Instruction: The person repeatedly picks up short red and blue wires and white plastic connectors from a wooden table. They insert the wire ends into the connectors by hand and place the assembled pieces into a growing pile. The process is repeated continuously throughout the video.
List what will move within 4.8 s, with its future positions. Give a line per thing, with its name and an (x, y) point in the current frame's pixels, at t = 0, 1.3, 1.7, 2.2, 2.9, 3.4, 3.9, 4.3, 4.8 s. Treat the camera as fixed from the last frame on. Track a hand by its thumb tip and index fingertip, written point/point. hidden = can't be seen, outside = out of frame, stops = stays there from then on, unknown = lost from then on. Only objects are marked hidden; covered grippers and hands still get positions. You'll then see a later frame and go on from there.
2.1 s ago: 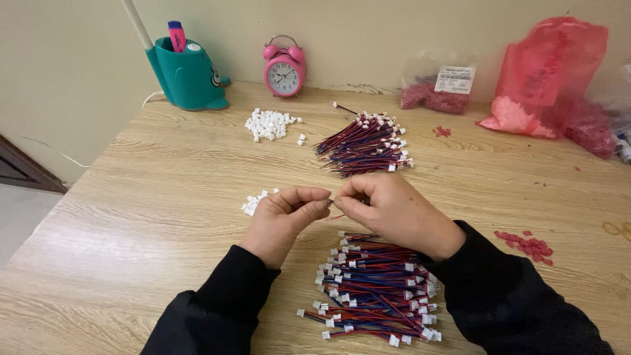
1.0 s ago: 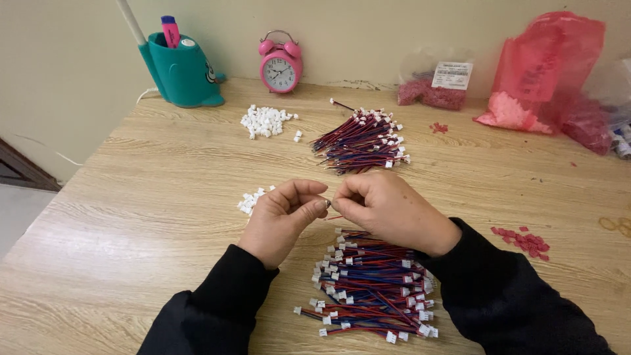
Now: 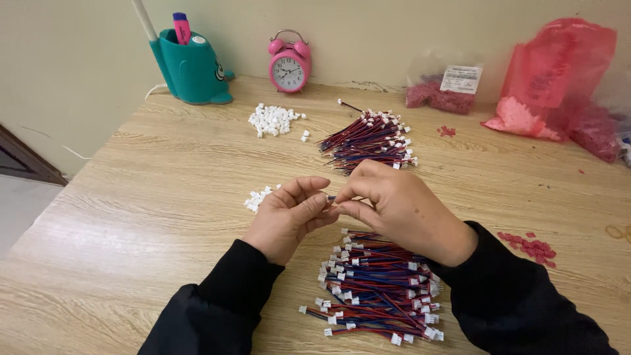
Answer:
red, blue and black wire lead: (350, 200) (344, 199) (342, 199) (343, 199) (386, 225) (391, 231) (378, 239) stops
white plastic connector: (326, 198) (329, 200) (329, 199) (327, 198) (346, 225) (346, 230) (346, 236) stops
red, blue and black wire lead: hidden hidden hidden hidden hidden (373, 164) (379, 160) (341, 179) (336, 193)
left hand: (325, 197)/(327, 183) (324, 199)/(327, 185) (324, 199)/(325, 186) (323, 197)/(322, 184) (344, 225)/(355, 222) (373, 260)/(380, 233) (362, 234)/(365, 207) (337, 191)/(323, 160) (341, 197)/(346, 194)
right hand: (340, 204)/(339, 206) (345, 200)/(355, 205) (341, 198)/(353, 206) (337, 199)/(346, 204) (419, 168)/(407, 166) (399, 168)/(400, 154) (406, 165)/(405, 159) (364, 169)/(360, 162) (347, 198)/(338, 179)

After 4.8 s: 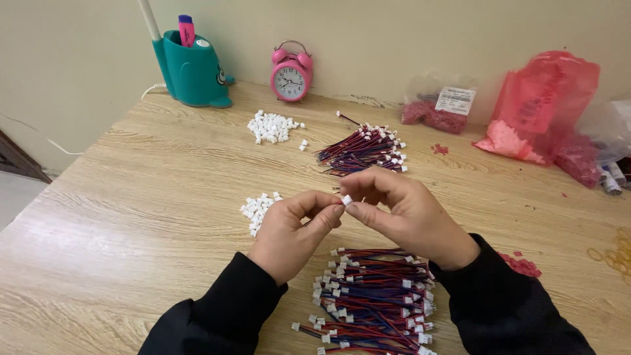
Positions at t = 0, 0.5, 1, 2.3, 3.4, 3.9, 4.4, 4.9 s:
red, blue and black wire lead: (336, 203) (350, 193) (337, 213) (349, 205) (347, 213) (347, 221) stops
left hand: (341, 207)/(346, 204) (313, 204)/(316, 204) (328, 217)/(332, 214) (296, 190)/(297, 184) (304, 234)/(303, 226) (334, 222)/(335, 211) (324, 214)/(330, 204) (329, 215)/(334, 208)
right hand: (349, 208)/(340, 190) (388, 184)/(387, 174) (340, 213)/(337, 216) (346, 203)/(343, 204) (345, 207)/(344, 213) (344, 218)/(341, 222) (348, 214)/(345, 220) (349, 214)/(344, 218)

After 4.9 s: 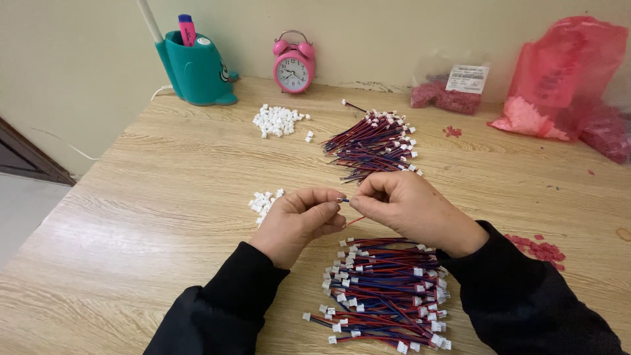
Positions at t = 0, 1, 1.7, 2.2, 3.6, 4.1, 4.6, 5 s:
left hand: (336, 205)/(341, 198) (331, 202)/(335, 188) (332, 203)/(335, 188) (332, 202)/(333, 183) (334, 206)/(331, 190) stops

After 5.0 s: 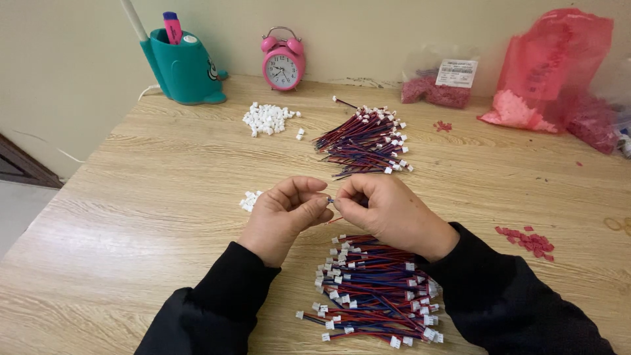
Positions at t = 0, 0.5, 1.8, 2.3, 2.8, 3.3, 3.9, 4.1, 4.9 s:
red, blue and black wire lead: (339, 208) (349, 196) (340, 200) stops
right hand: (336, 205)/(338, 209) (334, 196)/(332, 189) (338, 200)/(344, 202) (336, 199)/(344, 207) (337, 203)/(343, 208) (340, 204)/(343, 207) (340, 204)/(343, 205) (338, 203)/(344, 207) (339, 203)/(347, 208)

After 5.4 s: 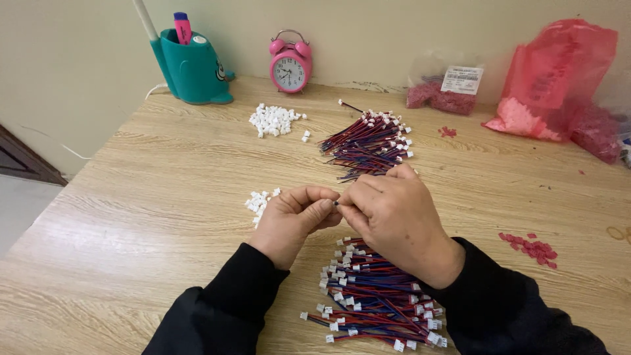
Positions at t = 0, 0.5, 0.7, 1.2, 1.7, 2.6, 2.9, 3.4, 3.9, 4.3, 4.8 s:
red, blue and black wire lead: (341, 204) (338, 194) (342, 191) (338, 193) (341, 195) (340, 196) (339, 197) (357, 198) (368, 205) (376, 233) (376, 233)
white plastic connector: (333, 202) (322, 191) (324, 193) (321, 191) (326, 194) (329, 196) (331, 196) (335, 198) (337, 204) (339, 214) (343, 226)
left hand: (330, 201)/(335, 195) (319, 191)/(326, 185) (320, 191)/(329, 187) (318, 190)/(322, 184) (322, 195)/(328, 188) (325, 196)/(331, 188) (326, 196)/(331, 189) (330, 198)/(333, 191) (335, 204)/(337, 197) (368, 240)/(369, 228) (369, 237)/(369, 216)
right hand: (341, 203)/(349, 210) (338, 200)/(337, 195) (337, 201)/(342, 200) (336, 201)/(335, 204) (343, 197)/(348, 202) (346, 192)/(350, 202) (343, 195)/(350, 204) (349, 197)/(352, 199) (400, 181)/(401, 180) (388, 180)/(394, 176) (388, 176)/(392, 168)

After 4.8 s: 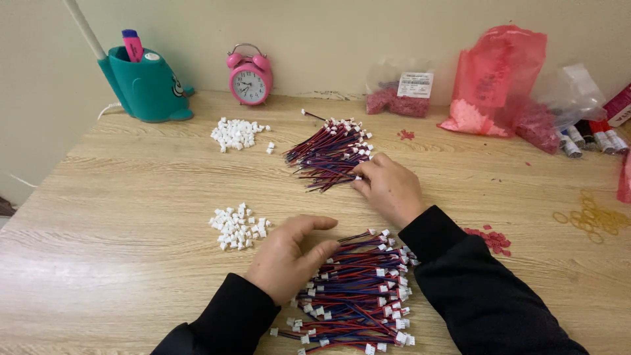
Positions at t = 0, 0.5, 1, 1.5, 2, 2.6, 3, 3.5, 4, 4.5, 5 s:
white plastic connector: (309, 236) (314, 250) stops
red, blue and black wire lead: (335, 177) (333, 159) (301, 206) (310, 207) (296, 215) (312, 205) (311, 202) (309, 204) (308, 202) (307, 210) (318, 215)
left hand: (336, 244)/(334, 223) (295, 209)/(294, 190) (306, 211)/(296, 179) (303, 212)/(305, 206) (308, 214)/(311, 210) (293, 210)/(298, 210) (298, 205)/(301, 199) (298, 202)/(303, 196) (297, 202)/(302, 201) (298, 208)/(300, 204) (236, 193)/(236, 187)
right hand: (353, 182)/(356, 173) (359, 170)/(359, 178) (329, 195)/(318, 179) (318, 203)/(314, 196) (317, 210)/(311, 204) (327, 195)/(321, 188) (318, 202)/(319, 209) (315, 200)/(319, 213) (315, 197)/(318, 211) (313, 207)/(305, 209) (318, 206)/(318, 210)

